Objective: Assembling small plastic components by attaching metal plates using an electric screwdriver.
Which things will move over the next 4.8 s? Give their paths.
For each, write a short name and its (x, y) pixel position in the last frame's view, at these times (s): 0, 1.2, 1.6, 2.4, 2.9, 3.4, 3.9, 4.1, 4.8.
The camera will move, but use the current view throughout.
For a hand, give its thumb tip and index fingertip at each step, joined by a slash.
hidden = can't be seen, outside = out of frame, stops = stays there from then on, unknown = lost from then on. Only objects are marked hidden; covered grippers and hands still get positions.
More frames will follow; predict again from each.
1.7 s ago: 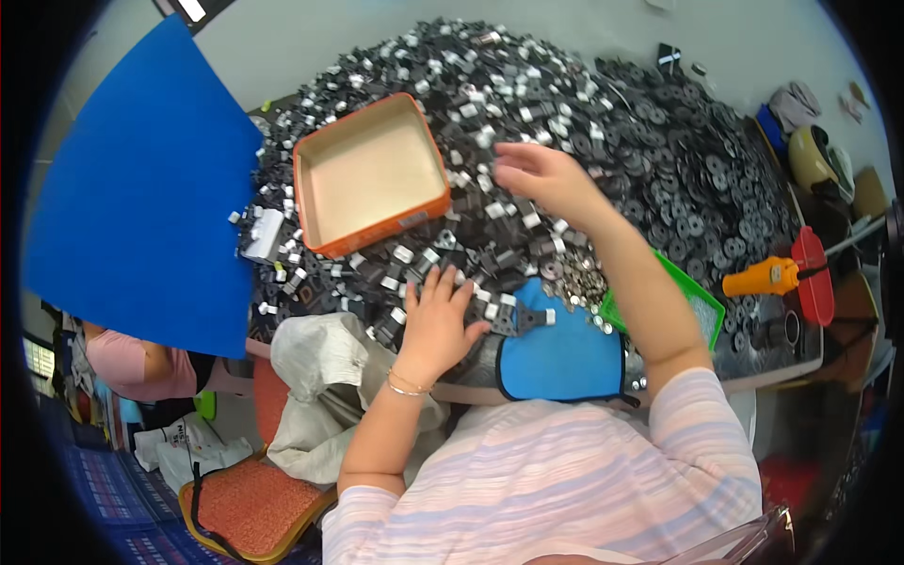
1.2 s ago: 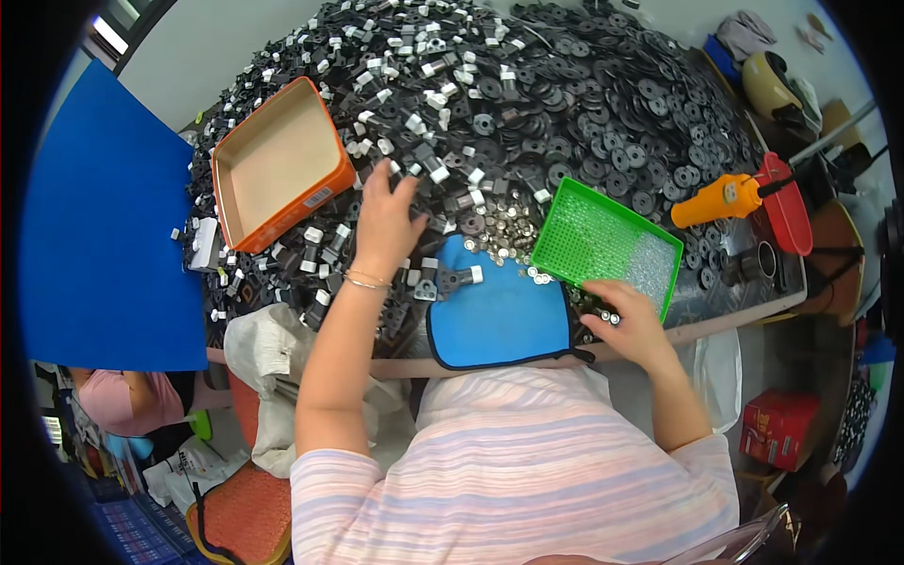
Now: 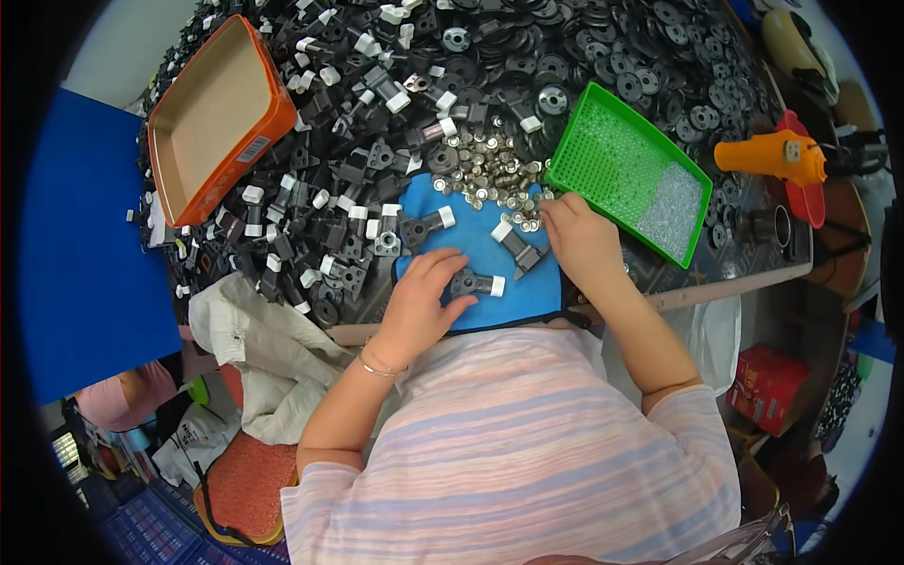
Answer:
black triangular bracket with white tip: (424, 226) (476, 234) (464, 244) stops
black triangular bracket with white tip: (476, 284) (490, 279) (499, 292) (481, 282) stops
black triangular bracket with white tip: (518, 247) hidden hidden (529, 263) (527, 264) stops
black triangular bracket with white tip: (387, 233) (387, 233) (387, 233) (391, 234) (417, 264) (441, 274) stops
black triangular bracket with white tip: hidden hidden hidden hidden hidden (390, 158) (390, 158) (390, 152) (377, 210)
left hand: (469, 303)/(464, 260) (472, 255)/(472, 229) (458, 311)/(504, 294) (392, 264)/(398, 223) (423, 299)/(425, 278) (448, 308)/(448, 281) (413, 238)/(411, 210) (405, 190)/(406, 179) (369, 234)/(361, 218)
right hand: (544, 218)/(544, 208) (540, 245)/(539, 241) (535, 270)/(536, 266) (545, 275)/(547, 268) (481, 248)/(474, 241) (488, 259)/(476, 247) (487, 208)/(477, 193) (457, 172)/(446, 150) (429, 206)/(414, 204)

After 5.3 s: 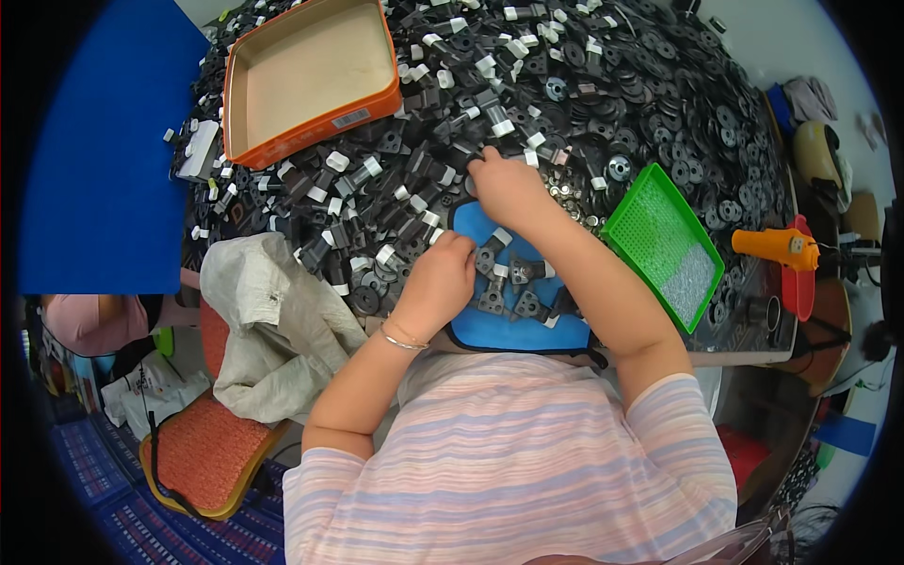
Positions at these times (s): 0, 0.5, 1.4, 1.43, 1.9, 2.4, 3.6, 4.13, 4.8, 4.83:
black triangular bracket with white tip: hidden hidden hidden hidden (434, 247) (441, 295) (455, 303) (467, 301) stops
left hand: (470, 258)/(470, 252) (472, 249)/(479, 231) (431, 255)/(439, 227) (430, 255)/(439, 228) (433, 249)/(436, 232) (425, 272)/(424, 269) (464, 325)/(456, 280) (476, 325)/(466, 276) stops
right hand: (486, 185)/(481, 178) (490, 189)/(477, 180) (555, 215)/(544, 202) (557, 215)/(545, 201) (526, 232)/(515, 224) (508, 242)/(504, 235) (547, 220)/(545, 208) (531, 227)/(531, 217) (513, 292)/(511, 286) (514, 290)/(511, 284)

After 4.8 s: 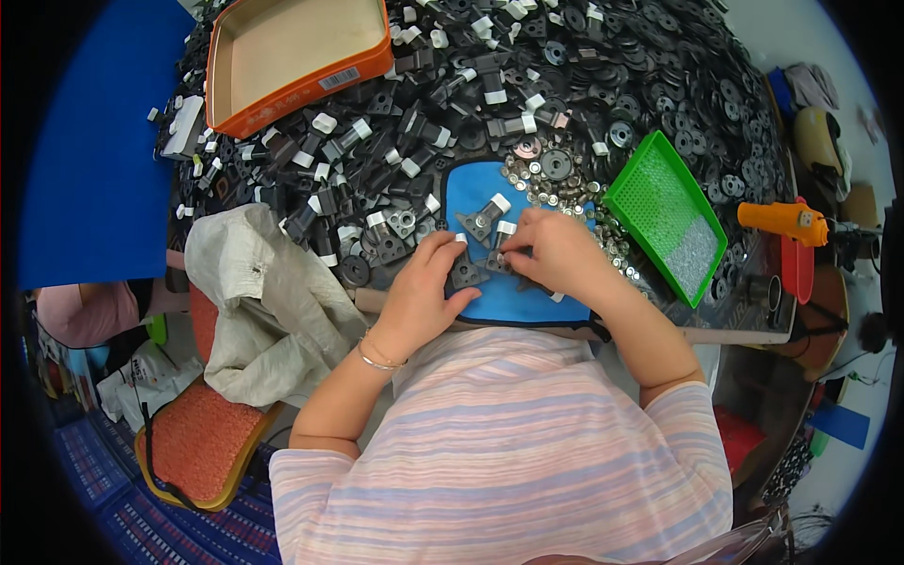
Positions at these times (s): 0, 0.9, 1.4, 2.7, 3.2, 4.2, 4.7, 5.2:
black triangular bracket with white tip: hidden hidden hidden hidden hidden (564, 272) (574, 266) (580, 255)
right hand: (512, 259)/(509, 253) (480, 246)/(480, 229) (483, 280)/(478, 264) (509, 266)/(504, 253) (534, 263)/(536, 246) (571, 291)/(568, 279) (579, 288)/(587, 261) (572, 194)/(575, 173)

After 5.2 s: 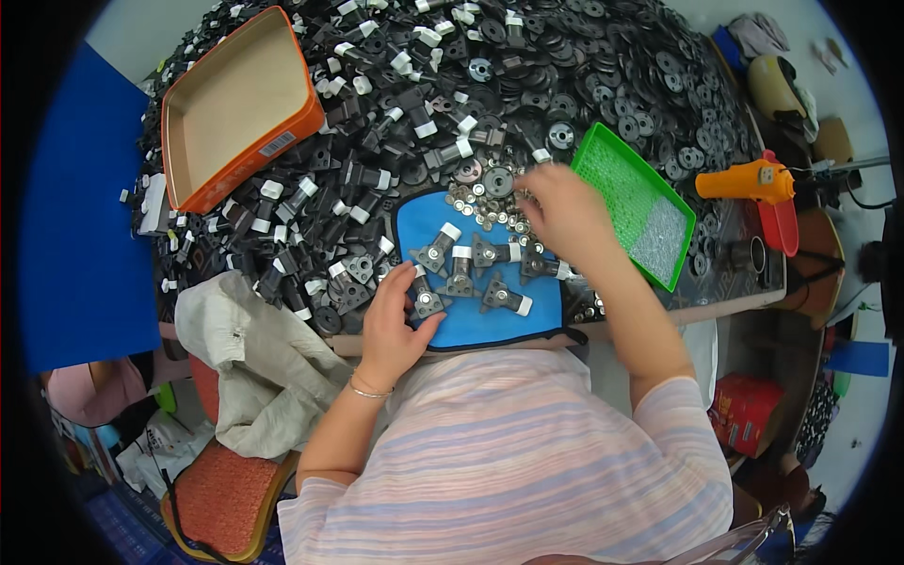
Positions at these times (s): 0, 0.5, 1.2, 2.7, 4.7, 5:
black triangular bracket with white tip: (487, 137) (518, 137) (548, 301) (545, 299) hidden hidden
left hand: (437, 316)/(413, 270) (448, 319)/(416, 270) (445, 320)/(424, 281) (438, 318)/(422, 287) (412, 323)/(390, 297) (412, 322)/(392, 296)
right hand: (523, 208)/(522, 186) (538, 153)/(521, 115) (555, 316)/(564, 300) (554, 306)/(557, 298) (475, 285)/(457, 255) (482, 290)/(463, 265)

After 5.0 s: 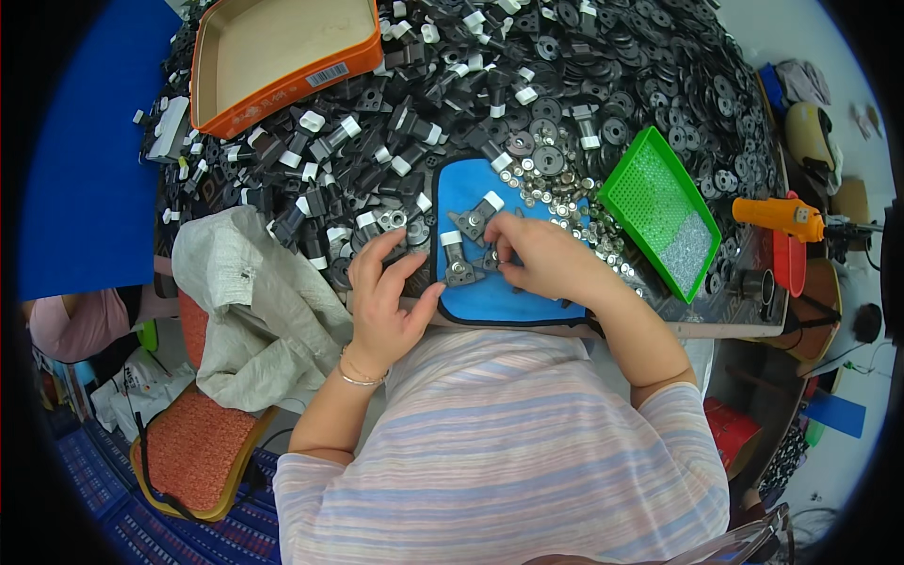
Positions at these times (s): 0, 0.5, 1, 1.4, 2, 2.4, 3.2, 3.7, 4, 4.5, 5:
black triangular bracket with white tip: hidden (407, 210) (415, 189) (491, 307) (496, 311) (501, 286) (495, 282) (493, 279) (496, 282) (505, 283) (505, 283)
left hand: (436, 288)/(421, 258) (412, 234)/(405, 205) (396, 196)/(400, 185) (473, 299)/(471, 302) (466, 308)/(467, 319) (484, 313)/(482, 319) (492, 309)/(493, 299) (484, 307)/(489, 301) (488, 303)/(488, 299) (417, 251)/(407, 222) (395, 242)/(383, 202)
right hand: (511, 266)/(497, 238) (561, 273)/(561, 249) (582, 300)/(589, 283) (538, 307)/(538, 297) (550, 301)/(557, 291) (536, 311)/(546, 303) (512, 288)/(519, 269) (508, 286)/(508, 269) (509, 284)/(507, 268) (558, 276)/(569, 256) (570, 310)/(584, 301)

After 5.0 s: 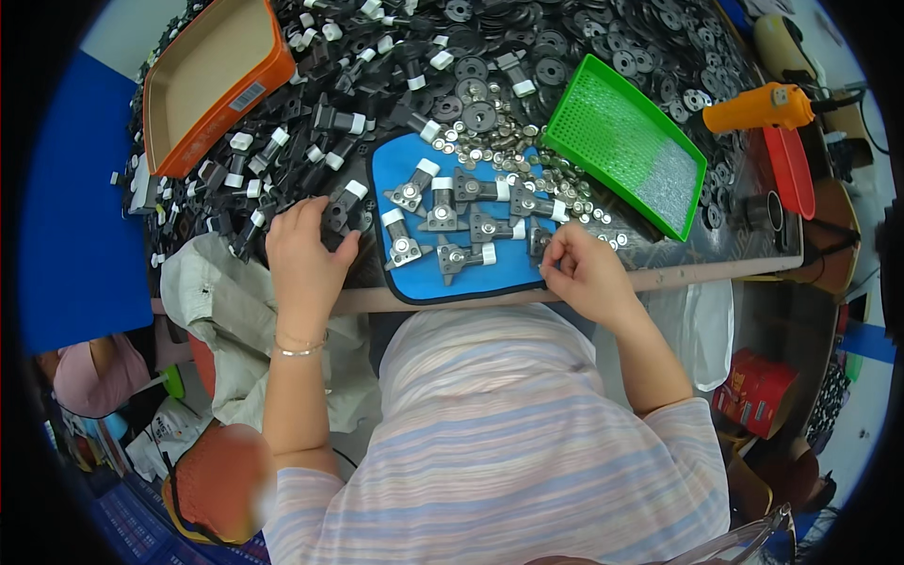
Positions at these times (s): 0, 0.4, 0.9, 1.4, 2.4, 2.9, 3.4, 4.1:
black triangular bracket with white tip: (540, 243) (539, 223) hidden hidden hidden hidden hidden hidden
black triangular bracket with white tip: (345, 206) (499, 284) (521, 263) (520, 263) (531, 254) stops
round black plastic disc: hidden hidden hidden hidden (525, 192) (555, 236) (574, 251) (547, 228)
left hand: (346, 236)/(324, 199) (481, 321)/(482, 270) (515, 284)/(523, 234) (514, 287)/(521, 234) (542, 212)/(525, 179) (543, 256)/(533, 204) (477, 234)/(470, 192) (461, 232)/(456, 196)
right hand: (547, 273)/(558, 259) (555, 244)/(564, 231) (533, 260)/(540, 239) (531, 259)/(542, 234) (586, 280)/(603, 252) (553, 262)/(565, 219) (568, 273)/(576, 233) (541, 253)/(545, 208)

